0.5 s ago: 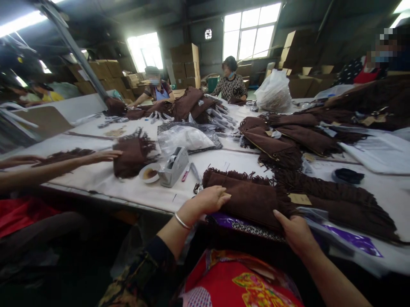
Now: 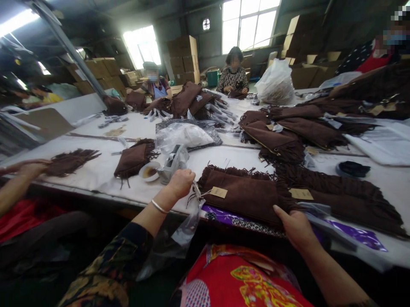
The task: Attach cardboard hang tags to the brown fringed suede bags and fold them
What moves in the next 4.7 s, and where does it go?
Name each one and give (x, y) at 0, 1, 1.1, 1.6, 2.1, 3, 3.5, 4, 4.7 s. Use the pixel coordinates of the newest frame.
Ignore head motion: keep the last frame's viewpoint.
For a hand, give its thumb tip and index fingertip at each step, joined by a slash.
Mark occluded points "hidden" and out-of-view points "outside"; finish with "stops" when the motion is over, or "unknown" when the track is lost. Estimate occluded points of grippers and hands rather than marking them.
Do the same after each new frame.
brown fringed suede bag: (245, 195) (241, 191) (241, 190) (242, 190) (240, 188) (221, 189) (222, 188) (221, 186) (222, 189)
left hand: (189, 182)/(193, 182) (204, 189)/(195, 201) (206, 188)/(198, 200) (208, 183)/(208, 184) (224, 197)/(228, 187) (193, 187)/(192, 190) (196, 168)/(195, 169) (204, 180)/(206, 171) (195, 162)/(194, 171)
right hand: (273, 205)/(274, 211) (274, 203)/(277, 202) (274, 202)/(278, 201) (273, 203)/(275, 204) (255, 206)/(255, 192) (252, 194)/(254, 188) (258, 179)/(257, 182) (241, 192)/(239, 178) (253, 162)/(251, 170)

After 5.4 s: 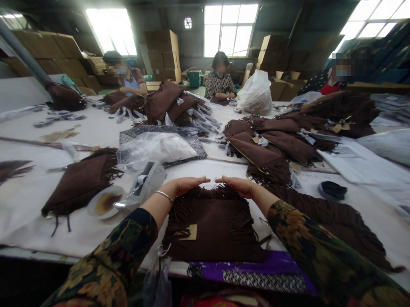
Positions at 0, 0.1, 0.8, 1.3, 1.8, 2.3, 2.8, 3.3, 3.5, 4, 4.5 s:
brown fringed suede bag: (213, 225) (214, 224) (215, 242) (214, 243) (215, 239) (220, 241) (217, 234) (214, 232) (213, 230) (213, 232) (212, 228)
left hand: (209, 178)/(213, 183) (213, 179)/(218, 180) (188, 234)/(199, 214) (166, 241)/(169, 229) (168, 288)/(161, 286) (170, 290)/(165, 280) (172, 293)/(175, 272) (182, 276)/(176, 242) (185, 274)/(176, 236) (185, 256)/(173, 228) (179, 228)/(169, 220)
right hand: (221, 176)/(214, 183) (223, 176)/(215, 177) (243, 249)/(229, 221) (256, 240)/(247, 223) (275, 242)/(269, 229) (291, 269)/(282, 256) (260, 241)/(257, 232) (271, 250)/(254, 229) (273, 256)/(263, 245) (270, 244)/(267, 243) (259, 222)/(263, 217)

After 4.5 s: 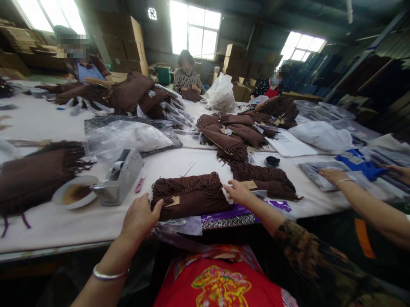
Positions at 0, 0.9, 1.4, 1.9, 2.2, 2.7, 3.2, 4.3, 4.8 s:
brown fringed suede bag: (190, 195) (250, 178) (264, 177) (265, 177) (266, 176) (271, 178) stops
left hand: (161, 199)/(150, 197) (230, 167)/(223, 170) (244, 169)/(238, 170) (258, 169)/(253, 162) (265, 184)/(262, 174) (243, 244)/(248, 233) (257, 269)/(264, 250) (214, 152)/(211, 152) (220, 135)/(218, 135)
right hand: (225, 185)/(227, 183) (278, 171)/(277, 170) (292, 175)/(291, 177) (281, 170)/(281, 165) (282, 170)/(283, 164) (238, 212)/(234, 204) (251, 218)/(249, 204) (234, 195)/(236, 199) unknown

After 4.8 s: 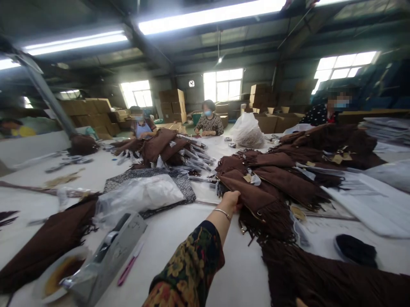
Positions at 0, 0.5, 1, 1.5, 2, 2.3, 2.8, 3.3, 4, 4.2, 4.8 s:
brown fringed suede bag: (254, 198) (232, 213) (208, 300) (203, 303) outside outside outside outside outside outside outside
left hand: (243, 191)/(240, 190) (218, 221)/(214, 204) outside outside outside outside outside outside outside outside outside

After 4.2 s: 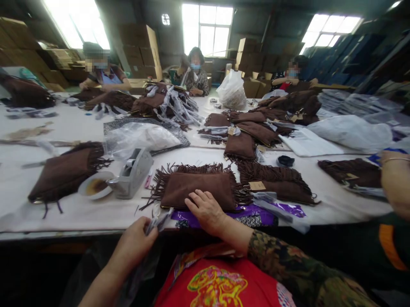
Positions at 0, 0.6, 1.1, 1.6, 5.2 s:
brown fringed suede bag: (196, 188) (186, 184) (177, 184) (182, 183) hidden
left hand: (157, 226)/(154, 226) (188, 223)/(177, 197) (180, 210)/(173, 188) (140, 175)/(144, 173) unknown
right hand: (194, 210)/(185, 201) (193, 187)/(191, 182) (190, 184)/(193, 180) (191, 181)/(195, 180) unknown

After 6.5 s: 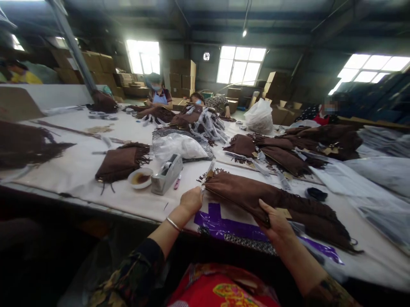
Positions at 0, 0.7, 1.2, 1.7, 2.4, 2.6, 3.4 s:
brown fringed suede bag: (243, 194) (230, 205) (228, 206) (229, 207) (228, 205) (223, 200) (221, 207)
left hand: (202, 194)/(200, 193) (191, 201)/(200, 196) (177, 201)/(182, 197) (179, 192)/(177, 195) (177, 203)/(176, 205) (174, 208)/(174, 210) (177, 188)/(176, 192)
right hand: (256, 201)/(260, 199) (267, 205)/(272, 199) (262, 212)/(260, 205) (265, 217)/(262, 212) (219, 198)/(216, 194) (189, 188)/(190, 181) (184, 265)/(174, 259)

